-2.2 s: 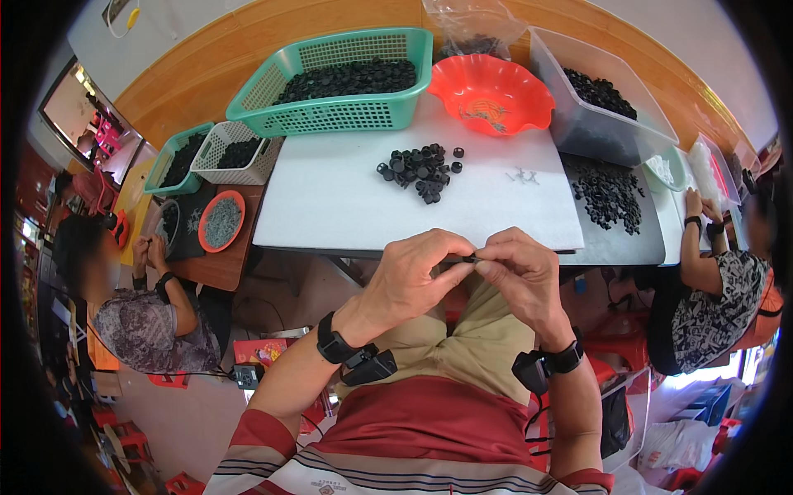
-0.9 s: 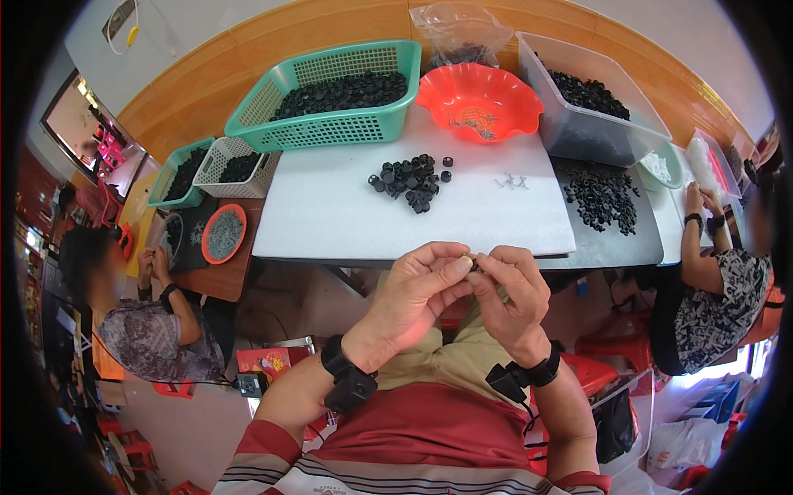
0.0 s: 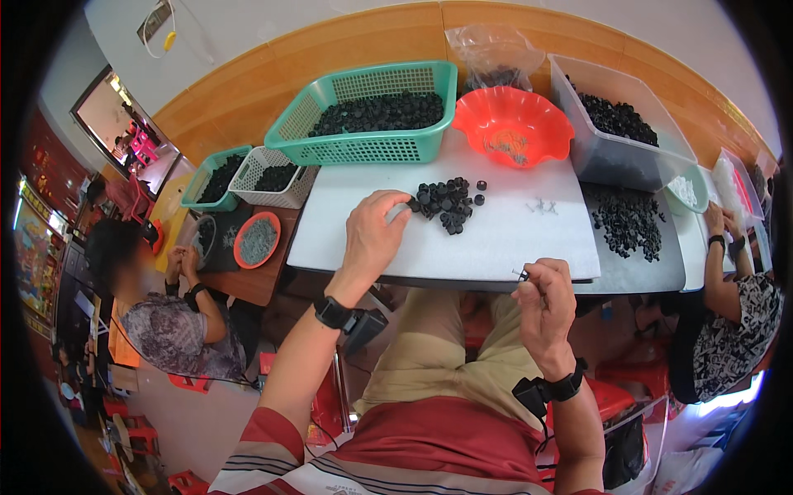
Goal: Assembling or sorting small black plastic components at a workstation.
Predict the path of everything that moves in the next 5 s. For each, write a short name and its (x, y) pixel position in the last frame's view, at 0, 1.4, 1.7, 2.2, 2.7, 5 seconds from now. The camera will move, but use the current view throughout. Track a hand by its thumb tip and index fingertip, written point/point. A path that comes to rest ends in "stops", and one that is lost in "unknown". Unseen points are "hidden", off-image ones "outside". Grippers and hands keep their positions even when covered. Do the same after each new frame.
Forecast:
round black plastic cap: (413, 203) (401, 197) (403, 195) (425, 217) (446, 239) (492, 275)
small black insert with grey pin: (523, 276) (524, 281) (527, 281) (523, 278) (518, 276) (494, 278)
left hand: (406, 212)/(402, 197) (400, 205)/(398, 193) (403, 204)/(403, 192) (417, 218)/(425, 211) (427, 238)/(441, 228) (473, 275)/(488, 266)
right hand: (519, 284)/(527, 269) (524, 287)/(527, 275) (524, 288)/(529, 275) (520, 286)/(525, 273) (516, 284)/(521, 271) (488, 287)/(502, 272)

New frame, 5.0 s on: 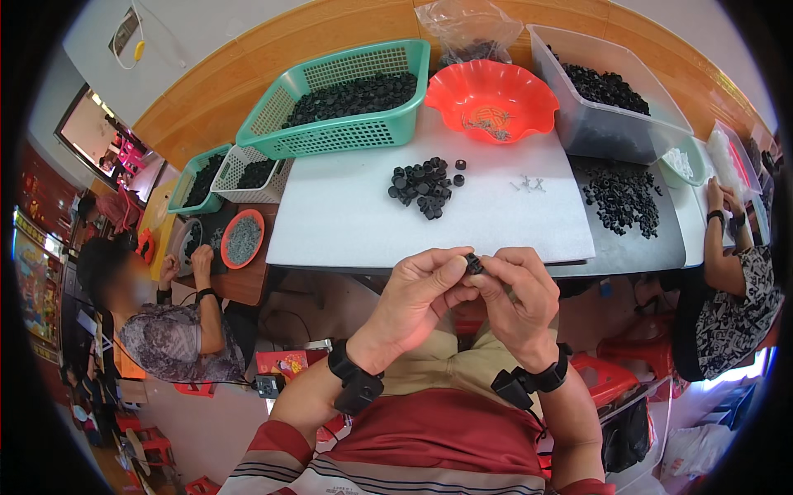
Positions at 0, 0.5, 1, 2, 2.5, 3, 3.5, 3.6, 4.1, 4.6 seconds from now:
round black plastic cap: (472, 264) (478, 267) (481, 270) (482, 271) (481, 271) (483, 272) (491, 276) (492, 277) hidden hidden
left hand: (453, 263)/(470, 252) (458, 265)/(476, 251) (460, 271)/(476, 257) (465, 272)/(478, 259) (464, 273)/(476, 263) (466, 273)/(478, 263) (479, 284)/(489, 271) (480, 284)/(490, 271) (466, 292)/(462, 279) (463, 303)/(461, 289)

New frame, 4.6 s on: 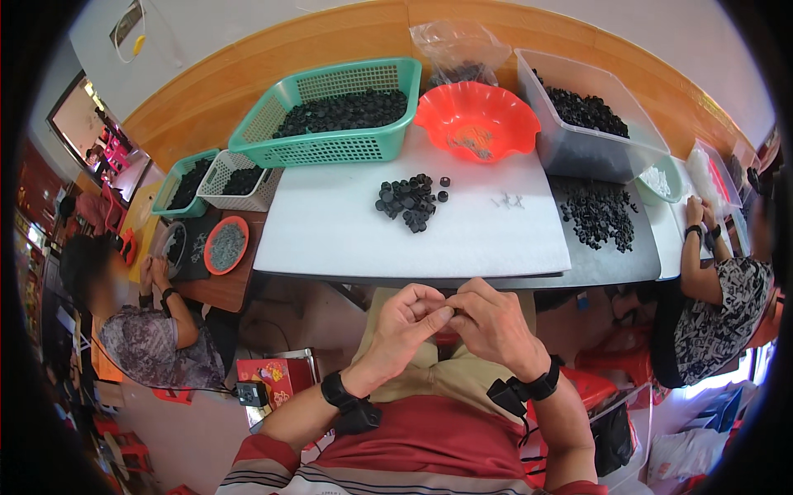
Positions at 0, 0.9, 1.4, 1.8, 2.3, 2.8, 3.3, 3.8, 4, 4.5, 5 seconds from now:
left hand: (445, 311)/(443, 298) (423, 309)/(425, 297) (356, 199)/(354, 190) (311, 151)/(306, 140) (389, 218)/(388, 202) (399, 221)/(400, 212) (396, 220)/(397, 212) (391, 222)/(390, 209) (390, 222)/(388, 212) (389, 223)/(386, 210) (387, 225)/(384, 216)
right hand: (449, 320)/(448, 305) (483, 255)/(485, 245) (485, 256)/(489, 249) (488, 256)/(489, 250) (488, 255)/(490, 250) (495, 256)/(498, 252) (492, 254)/(494, 251) (488, 255)/(488, 249) stops

